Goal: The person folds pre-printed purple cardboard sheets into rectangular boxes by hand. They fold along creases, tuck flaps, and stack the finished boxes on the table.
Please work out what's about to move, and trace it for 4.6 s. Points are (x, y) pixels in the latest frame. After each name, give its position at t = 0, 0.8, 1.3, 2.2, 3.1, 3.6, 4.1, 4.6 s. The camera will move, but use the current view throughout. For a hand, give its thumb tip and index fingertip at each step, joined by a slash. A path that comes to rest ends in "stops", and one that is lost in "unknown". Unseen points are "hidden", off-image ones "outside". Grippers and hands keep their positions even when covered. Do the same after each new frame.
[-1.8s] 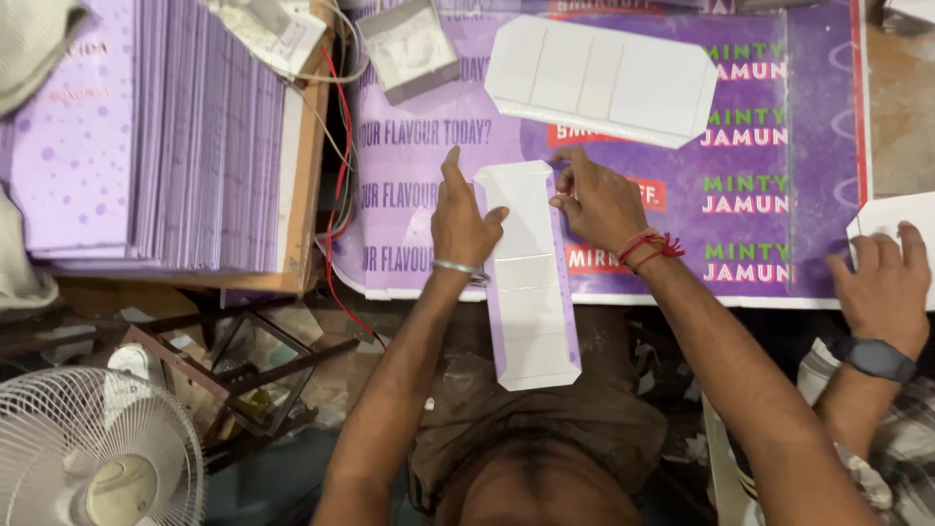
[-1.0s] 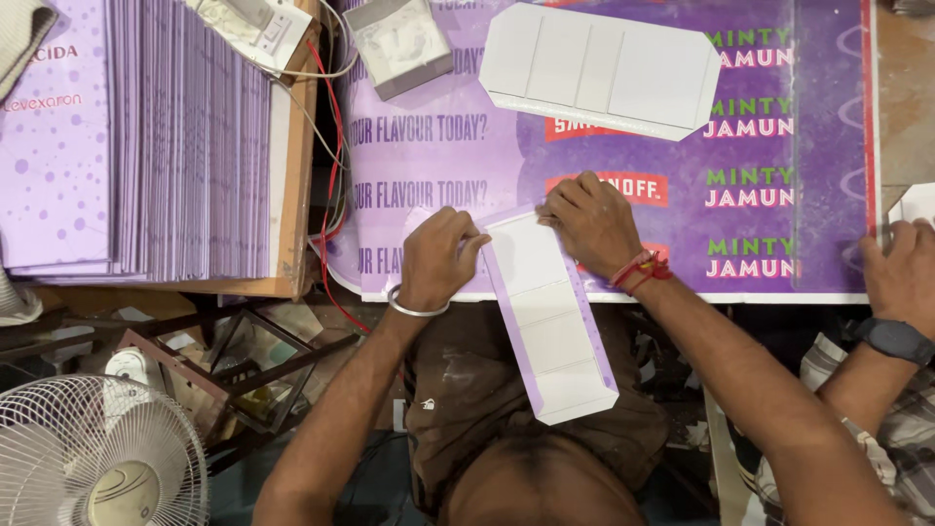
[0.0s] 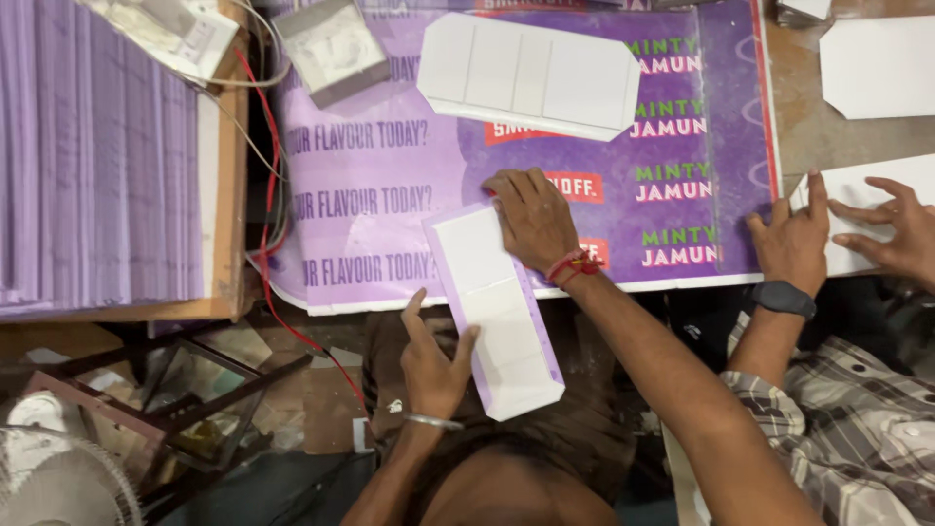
purple and white cardboard sheet: (495, 311) (478, 254) (473, 267) (480, 276) (482, 281) (473, 280) (475, 284) (487, 288)
left hand: (472, 331)/(426, 296) (501, 279)/(491, 211) (423, 213)/(401, 150) (438, 230)/(401, 146) (439, 234)/(390, 137) (437, 230)/(384, 132) (444, 217)/(385, 135) (442, 215)/(437, 192)
right hand: (498, 205)/(491, 188) (553, 292)/(572, 288) (496, 206)/(506, 187) (488, 204)/(497, 167) (490, 209)/(501, 169) (492, 213)/(506, 174) (489, 218)/(505, 178) (490, 221)/(478, 181)

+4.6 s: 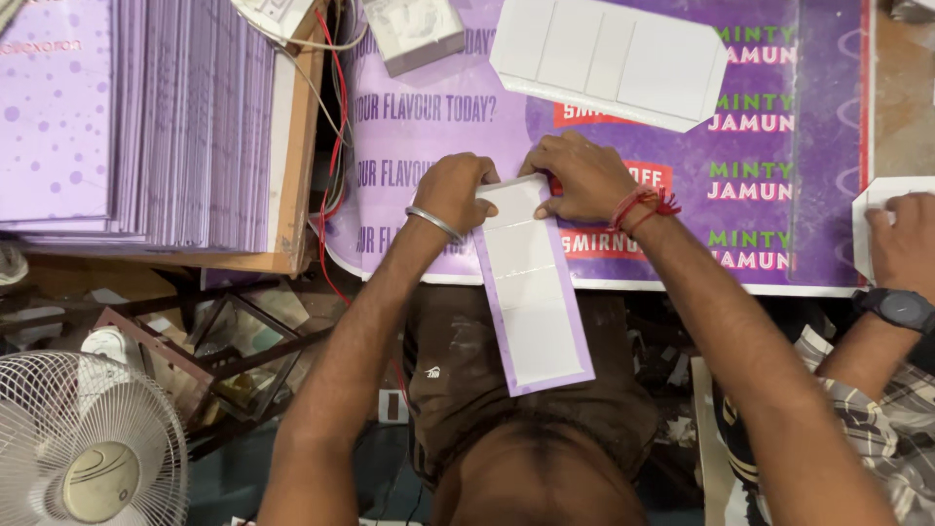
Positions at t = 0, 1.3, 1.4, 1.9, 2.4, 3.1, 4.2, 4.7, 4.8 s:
purple and white cardboard sheet: (530, 286) (537, 301) (536, 302) (541, 284) (555, 271) (550, 280) (554, 267) (588, 193) (605, 88)
left hand: (492, 212)/(489, 190) (506, 377)/(507, 361) (499, 346)/(478, 326) (506, 324)/(499, 298) (465, 210)/(458, 202) (465, 204)/(460, 203) (458, 198)/(455, 218) (466, 189)/(462, 210) (467, 186)/(464, 207)
right hand: (539, 221)/(531, 182) (543, 220)/(531, 210) (541, 222)/(532, 213) (562, 252)/(581, 207) (576, 241)/(589, 207) (571, 241)/(586, 208) (574, 229)/(584, 209) (604, 143)/(603, 143) (639, 58)/(644, 57)

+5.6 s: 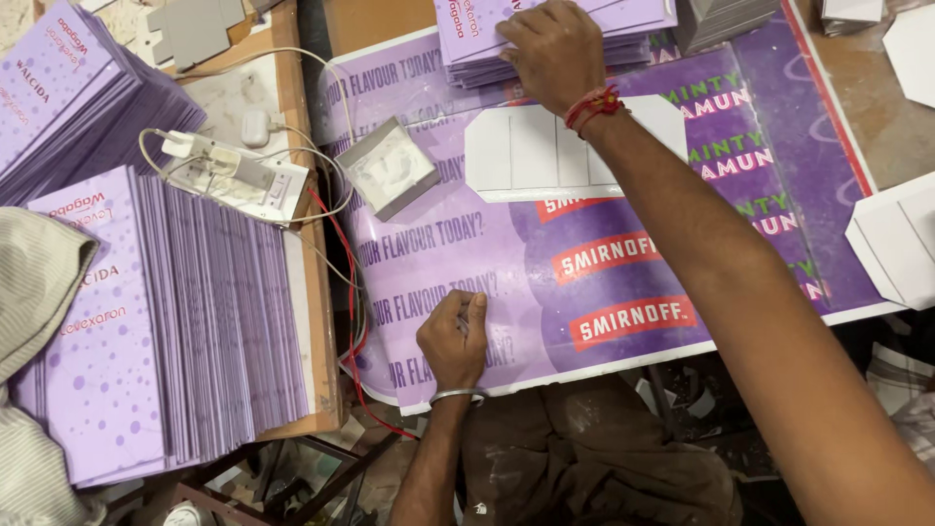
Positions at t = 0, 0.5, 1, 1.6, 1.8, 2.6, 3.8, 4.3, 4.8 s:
purple and white cardboard sheet: (576, 148) (576, 148) (576, 148) (576, 148) (576, 148) (568, 150) (563, 332) (508, 382) (547, 343)
left hand: (479, 291)/(477, 302) (480, 292)/(474, 304) (485, 291)/(476, 304) (486, 295)/(475, 303) (487, 295)/(475, 303) (491, 297)/(477, 303) (567, 372)/(570, 367) (488, 415)/(480, 364) (489, 346)/(493, 312)
right hand: (510, 49)/(506, 31) outside (684, 2)/(676, 14) (641, 66)/(678, 38) (658, 42)/(673, 37) (606, 153)/(623, 90) (593, 403)/(590, 366) (579, 409)/(574, 355) (582, 331)/(578, 296)

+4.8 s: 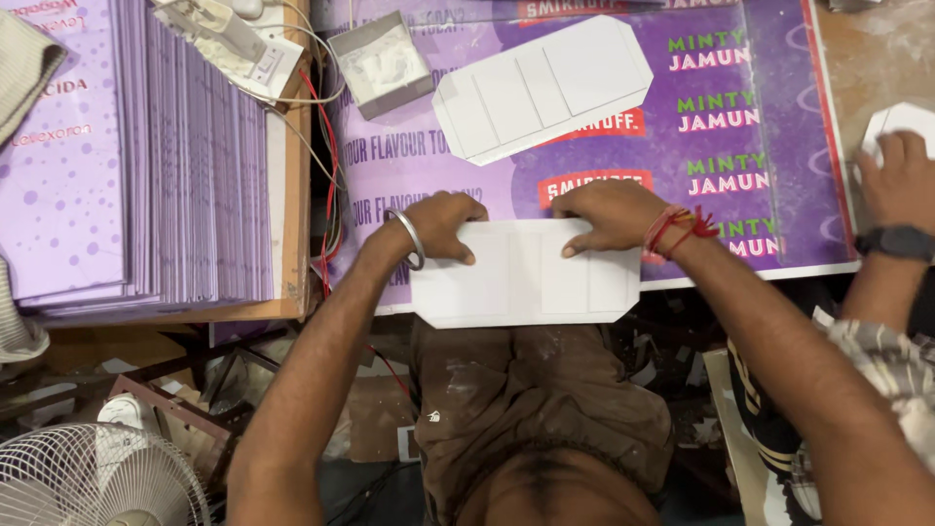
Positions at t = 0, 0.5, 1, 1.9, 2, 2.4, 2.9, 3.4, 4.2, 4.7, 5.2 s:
purple and white cardboard sheet: (526, 272) (528, 278) (520, 283) (532, 277) (491, 254) (507, 269) (508, 272) (507, 279) (508, 256) (536, 295) (524, 294)
left hand: (470, 264)/(478, 233) (467, 245)/(465, 232) (570, 275)/(518, 216) (487, 334)/(453, 323) (505, 349)/(445, 325) (471, 300)/(467, 272) (461, 271)/(468, 235) (489, 283)/(448, 236) (533, 283)/(497, 241) (523, 316)/(521, 283) (512, 238)/(498, 155)
right hand: (562, 259)/(564, 228) (573, 247)/(564, 225) (585, 256)/(562, 222) (548, 263)/(548, 234) (549, 260)/(543, 246) (587, 204)/(592, 143) (537, 252)/(533, 218) (538, 244)/(525, 226) (555, 238)/(565, 231) (566, 282)/(572, 271) (555, 221)/(579, 204)

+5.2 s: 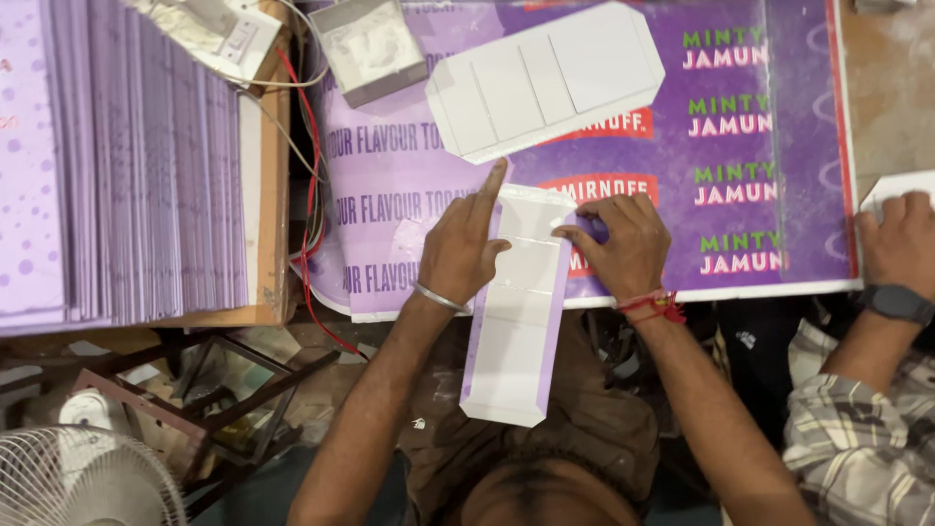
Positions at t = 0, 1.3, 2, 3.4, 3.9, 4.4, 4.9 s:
purple and white cardboard sheet: (519, 304) (520, 305) (516, 319) (578, 293) stops
left hand: (509, 249)/(498, 161) (514, 242)/(504, 205) (554, 273)/(522, 190) (550, 233)/(558, 167) (546, 227)/(563, 141) (549, 228)/(578, 138) (546, 226)/(570, 130)
right hand: (556, 232)/(584, 215) (547, 248)/(557, 195) (546, 229)/(553, 220) (630, 252)/(646, 239) (617, 234)/(637, 208) (618, 223)/(642, 200) (617, 226)/(649, 204)

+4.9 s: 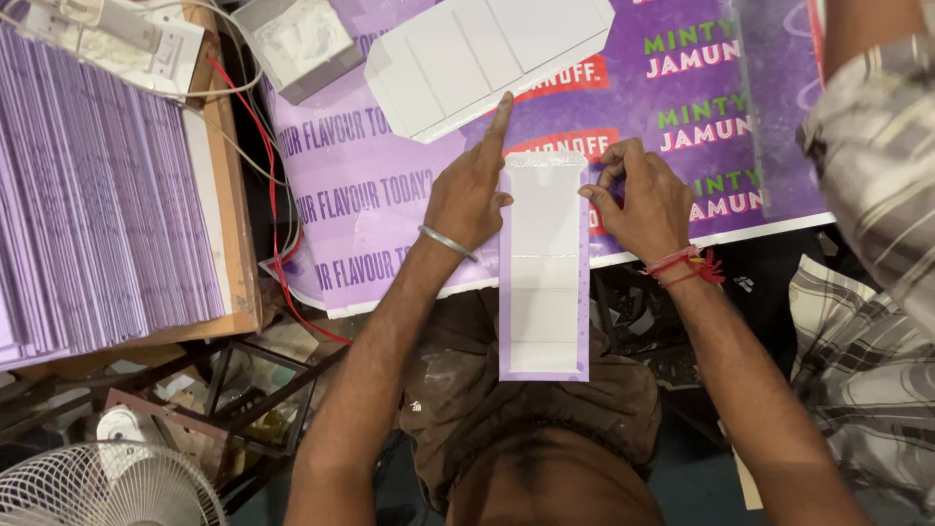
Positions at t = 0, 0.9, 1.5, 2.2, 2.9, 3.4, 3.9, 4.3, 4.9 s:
purple and white cardboard sheet: (544, 267) (545, 276) (550, 286) (550, 262) (584, 36) outside hidden hidden hidden
purple and white cardboard sheet: (488, 57) (488, 57) (488, 57) (488, 57) (488, 57) (488, 57) (528, 210) (553, 290) (494, 277)
left hand: (509, 202)/(505, 100) (509, 217)/(499, 184) (543, 272)/(487, 195) (519, 311)/(493, 271) (504, 218)/(491, 197) (502, 215)/(487, 198) (442, 212)/(411, 202) (495, 276)/(458, 234) (454, 265)/(448, 239)
right hand: (580, 190)/(608, 162) (554, 211)/(558, 179) (561, 205)/(555, 189) (613, 253)/(592, 244) unknown

